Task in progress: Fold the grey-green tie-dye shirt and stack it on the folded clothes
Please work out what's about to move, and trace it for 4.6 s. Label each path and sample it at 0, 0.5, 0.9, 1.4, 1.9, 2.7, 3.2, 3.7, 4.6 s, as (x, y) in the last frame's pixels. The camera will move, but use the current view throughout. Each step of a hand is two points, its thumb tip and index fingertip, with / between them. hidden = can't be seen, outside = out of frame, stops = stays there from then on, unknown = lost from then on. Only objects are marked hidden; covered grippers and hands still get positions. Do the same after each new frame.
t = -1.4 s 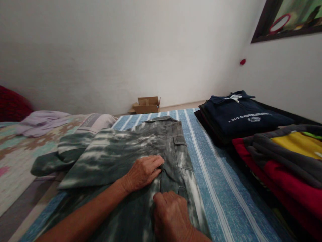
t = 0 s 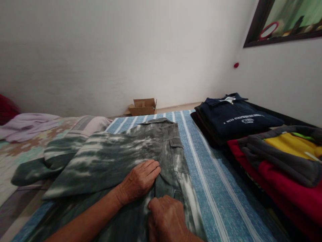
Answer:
grey-green tie-dye shirt: (134, 173) (132, 170) (131, 169) (132, 168) (131, 169) (130, 170) (129, 168) (131, 166) (131, 163)
left hand: (153, 174)/(161, 173) (152, 173)/(158, 176) (151, 173)/(155, 176) (175, 151)/(176, 152) (178, 151)/(175, 141) unknown
right hand: (158, 218)/(152, 217) (155, 213)/(149, 215) (147, 202)/(147, 202) (142, 207)/(144, 201) (144, 206)/(146, 201) (166, 146)/(164, 146) (161, 153)/(163, 145) stops

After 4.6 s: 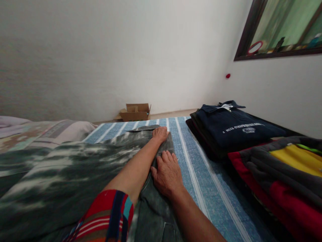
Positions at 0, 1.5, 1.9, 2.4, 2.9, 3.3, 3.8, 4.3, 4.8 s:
grey-green tie-dye shirt: (113, 182) (113, 183) (113, 186) (113, 186) (113, 188) (113, 190) (109, 199) (106, 212) (99, 222)
left hand: (169, 132)/(166, 133) (168, 140)/(170, 137) (169, 140)/(170, 139) (169, 140)/(170, 138) (169, 140)/(169, 139) (171, 143)/(173, 139) (163, 146)/(164, 144) (143, 194)/(148, 183) (79, 180)/(90, 167)
right hand: (152, 168)/(157, 159) (152, 167)/(156, 161) (152, 168)/(156, 161) (150, 168)/(156, 156) (149, 171)/(156, 156) (149, 171)/(156, 156) (150, 172)/(156, 158) (150, 174)/(156, 160) unknown

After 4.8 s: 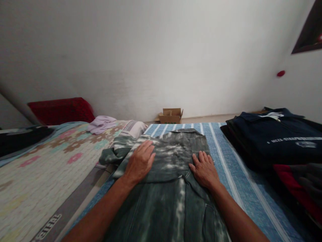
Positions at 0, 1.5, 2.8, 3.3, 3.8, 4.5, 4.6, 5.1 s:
left hand: (153, 154)/(157, 148) (186, 149)/(189, 148) (175, 153)/(179, 147) (177, 157)/(181, 152) (179, 157)/(183, 150) (182, 175)/(186, 161) (181, 176)/(186, 161) (183, 174)/(186, 161)

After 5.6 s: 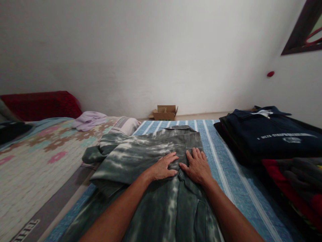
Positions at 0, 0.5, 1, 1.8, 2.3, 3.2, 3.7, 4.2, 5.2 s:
grey-green tie-dye shirt: (154, 179) (153, 177) (154, 178) (154, 187) (154, 184) (154, 179) (153, 182) (154, 179) (154, 175)
left hand: (176, 173)/(179, 158) (179, 166)/(179, 156) (175, 166)/(179, 157) (118, 180)/(114, 181) (128, 144)/(132, 143) unknown
right hand: (181, 163)/(187, 151) (182, 161)/(187, 151) (182, 162)/(187, 151) (183, 163)/(188, 153) (182, 163)/(187, 153) (192, 164)/(191, 151) (193, 162)/(189, 153) (192, 162)/(189, 152) (192, 160)/(188, 152)

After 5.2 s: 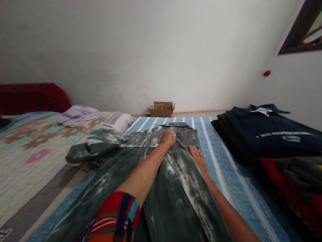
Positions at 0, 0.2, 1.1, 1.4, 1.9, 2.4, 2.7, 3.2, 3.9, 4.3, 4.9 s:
grey-green tie-dye shirt: (148, 175) (148, 176) (147, 191) (148, 191) (147, 191) (147, 191) (149, 188) (148, 187) (149, 188) (147, 191) (144, 197)
left hand: (176, 135)/(174, 136) (176, 135)/(174, 135) (151, 185)/(147, 183) (149, 183)/(144, 179) (151, 188)/(142, 176) (147, 191)/(145, 170) (174, 159)/(176, 157) (183, 165)/(179, 154) (192, 173)/(181, 154) (201, 196)/(191, 173) outside/(218, 229)

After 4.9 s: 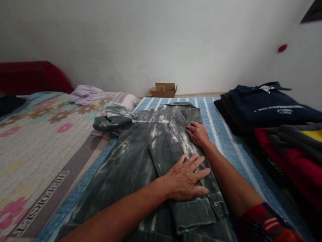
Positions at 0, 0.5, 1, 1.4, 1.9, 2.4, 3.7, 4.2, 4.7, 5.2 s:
grey-green tie-dye shirt: (155, 156) (153, 162) (149, 168) (148, 170) (142, 174) (142, 167) (142, 170) (149, 171) stops
left hand: (209, 194)/(210, 172) (211, 207)/(215, 186) (213, 217)/(214, 188) (210, 217)/(213, 189) (210, 216)/(212, 189) (210, 216)/(214, 188) (201, 207)/(211, 187) (214, 228)/(212, 187) (214, 227)/(213, 188) (213, 225)/(212, 188)
right hand: (187, 130)/(186, 128) (187, 130)/(186, 128) (180, 134)/(180, 128) (167, 148)/(171, 136) unknown

